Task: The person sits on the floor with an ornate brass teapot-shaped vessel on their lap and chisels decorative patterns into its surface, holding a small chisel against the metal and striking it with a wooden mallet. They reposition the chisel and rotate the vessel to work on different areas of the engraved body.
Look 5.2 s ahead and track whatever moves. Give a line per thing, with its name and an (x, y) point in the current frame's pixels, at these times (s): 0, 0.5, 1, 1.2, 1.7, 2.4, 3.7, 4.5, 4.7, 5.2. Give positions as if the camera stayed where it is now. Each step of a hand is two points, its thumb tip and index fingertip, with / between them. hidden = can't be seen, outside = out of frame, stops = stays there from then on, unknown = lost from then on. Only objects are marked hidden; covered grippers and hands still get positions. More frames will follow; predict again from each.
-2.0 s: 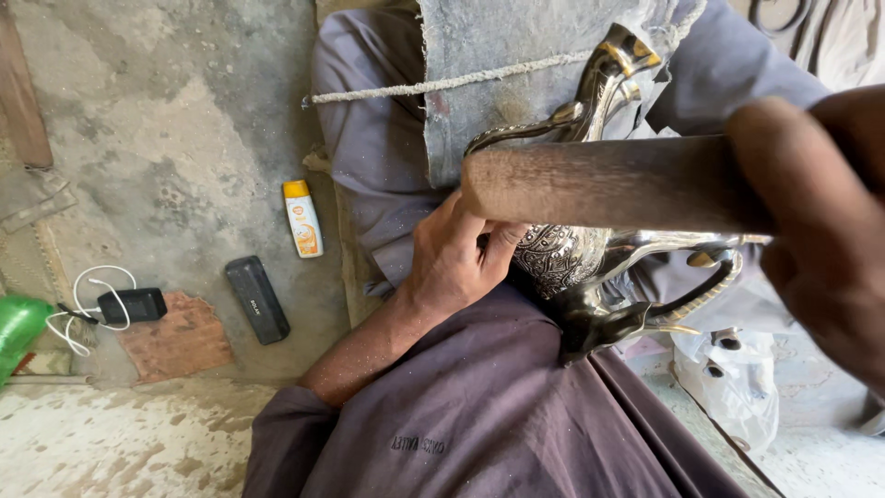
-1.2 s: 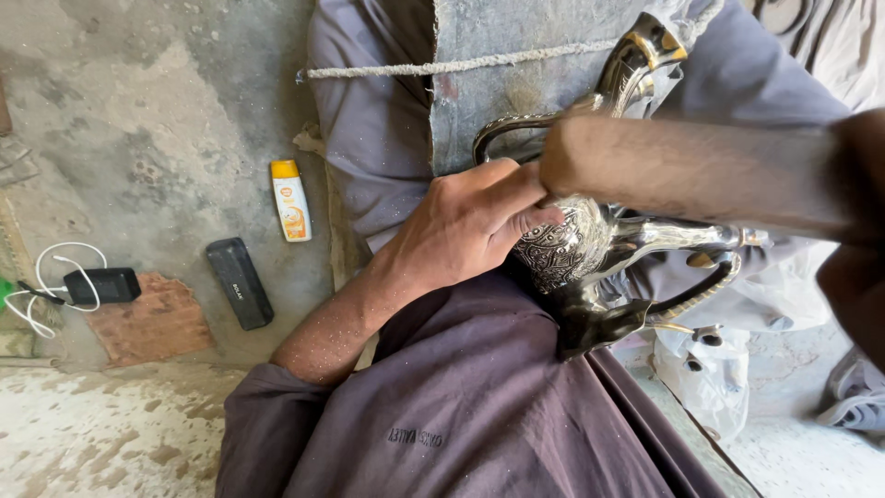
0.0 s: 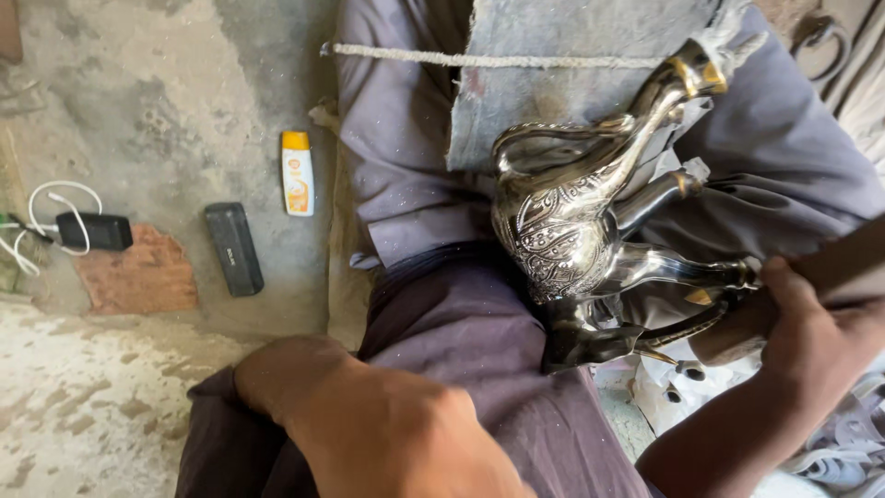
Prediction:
wooden mallet stick: (816, 284) (809, 279) (802, 277) (798, 285) (806, 282) (877, 294) (831, 201) (769, 189) (769, 170) (771, 113)
small metal chisel: hidden hidden hidden hidden (463, 273) (579, 152) (607, 196) (557, 186) (547, 141) (572, 151)
left hand: (460, 497)/(468, 472) outside unknown
right hand: (778, 267)/(833, 249) (764, 259)/(818, 247) (762, 258)/(812, 244) (769, 257)/(812, 241) (773, 258)/(813, 245) (796, 323)/(814, 316) (864, 275)/outside (872, 257)/(876, 188) (866, 248)/(863, 173) (869, 196)/(840, 112)

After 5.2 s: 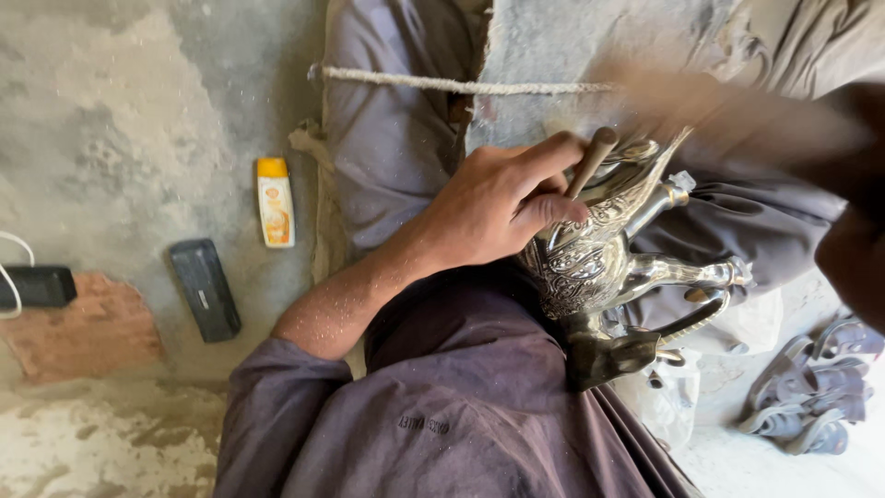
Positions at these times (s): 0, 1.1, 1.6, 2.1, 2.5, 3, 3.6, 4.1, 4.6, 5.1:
wooden mallet stick: (754, 127) (848, 358) (838, 278) (875, 117) (867, 222) (755, 391) (848, 324) (784, 253) (786, 160) (696, 114)
small metal chisel: (584, 172) (594, 271) (522, 175) (548, 183) (585, 228) (604, 233) (628, 240) (614, 244) (591, 211) (538, 198)
left hand: (588, 213)/(592, 164) (574, 233)/(623, 258) (553, 211)/(540, 197) (564, 224)/(546, 193) (569, 239)/(601, 217) (573, 265)/(585, 285) (597, 224)/(650, 229) (590, 227)/(623, 221) (571, 230)/(606, 191) (563, 231)/(549, 196)
right hand: (845, 198)/(815, 126) (780, 311)/(819, 301) (808, 318)/(845, 296) (815, 222)/(804, 186) (831, 288)/(836, 251) (754, 322)/(784, 328) (826, 337)/(852, 344) (832, 284)/(830, 277) (813, 211)/(814, 199) (783, 179)/(787, 167)

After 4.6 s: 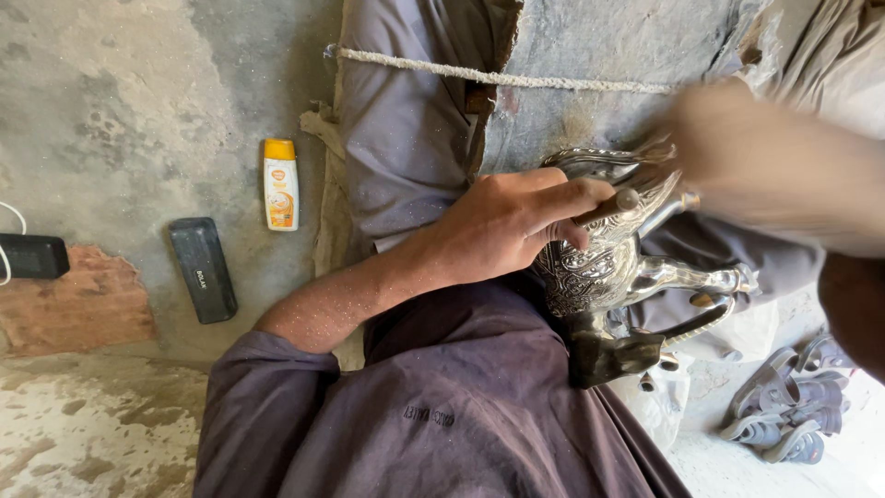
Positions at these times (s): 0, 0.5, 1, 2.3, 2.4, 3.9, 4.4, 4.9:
wooden mallet stick: (795, 173) (710, 121) (730, 158) (653, 120) (653, 134) (816, 239) (689, 228) (712, 322)
small metal chisel: (600, 212) (549, 195) (571, 195) (544, 189) (543, 193) (544, 218) (575, 258) (604, 295)
left hand: (577, 230)/(618, 192) (572, 230)/(560, 193) (581, 231)/(566, 202) (567, 217)/(547, 199) (565, 217)/(542, 206) (565, 241)/(557, 213) (562, 251)/(565, 229) (574, 242)/(625, 278)
right hand: (818, 224)/(820, 213) (791, 191)/(796, 179) (810, 211)/(816, 198) (746, 183)/(765, 130) (754, 184)/(775, 131) (807, 305)/(833, 279) (800, 258)/(798, 215) (753, 298)/(786, 296)

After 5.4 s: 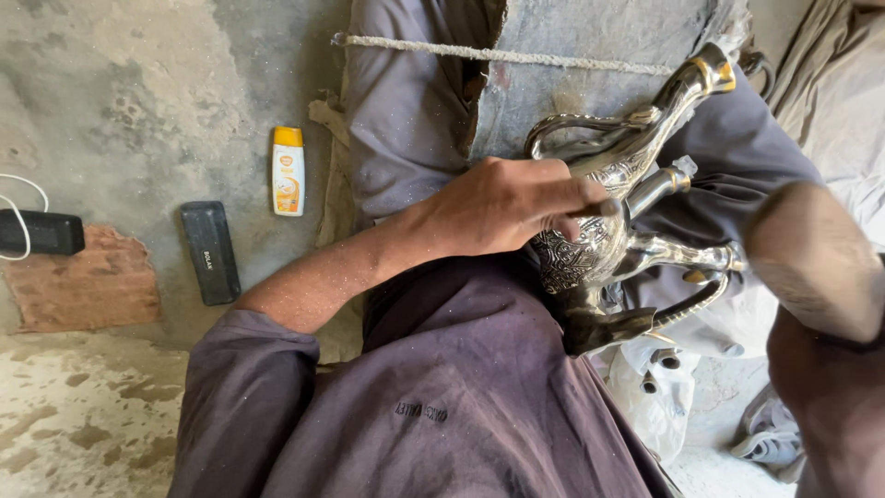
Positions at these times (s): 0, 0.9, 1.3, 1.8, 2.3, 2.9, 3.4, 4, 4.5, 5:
wooden mallet stick: (823, 270) (802, 120) (637, 146) (640, 153) (658, 166) (830, 25) (656, 20) (629, 112) (653, 100) (654, 128)
small metal chisel: (589, 209) (559, 161) (556, 190) (549, 196) (558, 175) (571, 148) (538, 163) (543, 171) (549, 174) (559, 179)
left hand: (579, 222)/(621, 184) (570, 197)/(561, 171) (566, 215)/(559, 185) (554, 215)/(552, 190) (547, 219)/(554, 204) (576, 187)/(572, 149) (554, 197)/(538, 176) (557, 198)/(538, 179) (557, 208)/(558, 170) (562, 206)/(563, 175)
right hand: (786, 294)/(821, 284) (795, 238)/(819, 213) (760, 177)/(758, 137) (750, 176)/(756, 119) (779, 208)/(791, 147) (794, 168)/(807, 109) (743, 107)/(741, 51) (726, 109)/(739, 70) (744, 149)/(761, 92) (743, 145)/(772, 91)

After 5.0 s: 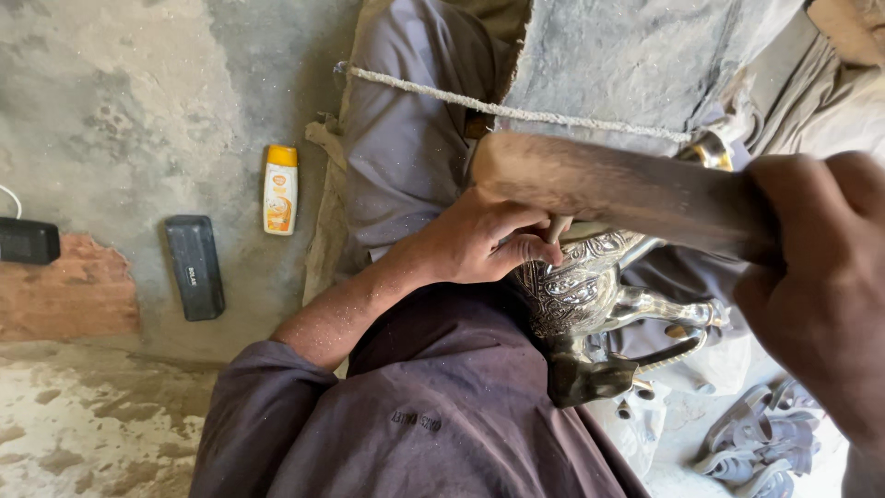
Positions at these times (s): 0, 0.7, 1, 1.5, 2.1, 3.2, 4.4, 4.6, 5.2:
wooden mallet stick: (650, 196) (718, 140) (635, 169) (637, 165) (667, 222) outside (868, 147) (742, 189) (762, 211)
small metal chisel: (555, 234) (548, 226) (549, 228) (550, 226) (550, 237) (560, 198) (563, 212) (565, 213) (577, 218)
left hand: (556, 263)/(559, 229) (554, 261)/(557, 219) (553, 263)/(553, 228) (553, 258)/(558, 227) (554, 256)/(556, 236) (565, 240)/(559, 201) (560, 249)/(564, 208) (563, 253)/(567, 211) (577, 252)/(584, 211)
right hand: (734, 226)/(766, 180) (755, 220)/(759, 171) (754, 235)/(751, 184) (721, 242)/(760, 181) (774, 283)/(787, 232) (791, 225)/(854, 158) (828, 234)/(831, 161) (836, 236)/(819, 167) (863, 275)/(839, 192)

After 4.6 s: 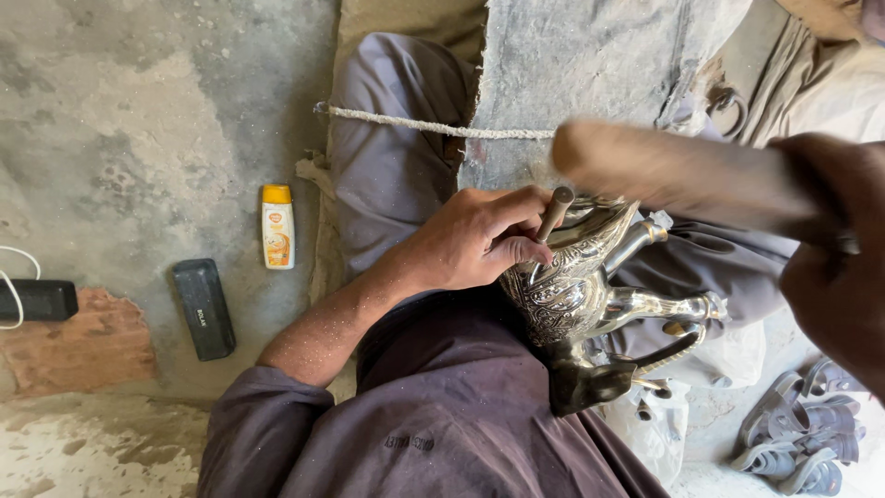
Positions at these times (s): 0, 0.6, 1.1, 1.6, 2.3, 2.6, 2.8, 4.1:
wooden mallet stick: (719, 180) (743, 199) (728, 137) (734, 148) (741, 195) (819, 240) (757, 266) (702, 230)
small metal chisel: (550, 221) (563, 225) (565, 210) (551, 219) (533, 204) (515, 174) (514, 143) (526, 260)
engraved brass animal-shaped vessel: (560, 286) (560, 286) (560, 286) (560, 286) (560, 286) (560, 286) (565, 285) (564, 323)
left hand: (553, 261)/(552, 220) (567, 258)/(569, 218) (574, 253)/(565, 213) (561, 260)/(556, 217) (548, 233)/(536, 207) (526, 209)/(509, 171) (530, 180)/(507, 142) (542, 274)/(535, 247)
right hand: (818, 216)/(789, 151) (851, 251)/(813, 173) (841, 202)/(791, 123) (842, 200)/(790, 118) (851, 230)/(854, 192) (744, 281)/(784, 281) (708, 291)/(736, 297) (737, 286)/(789, 250)

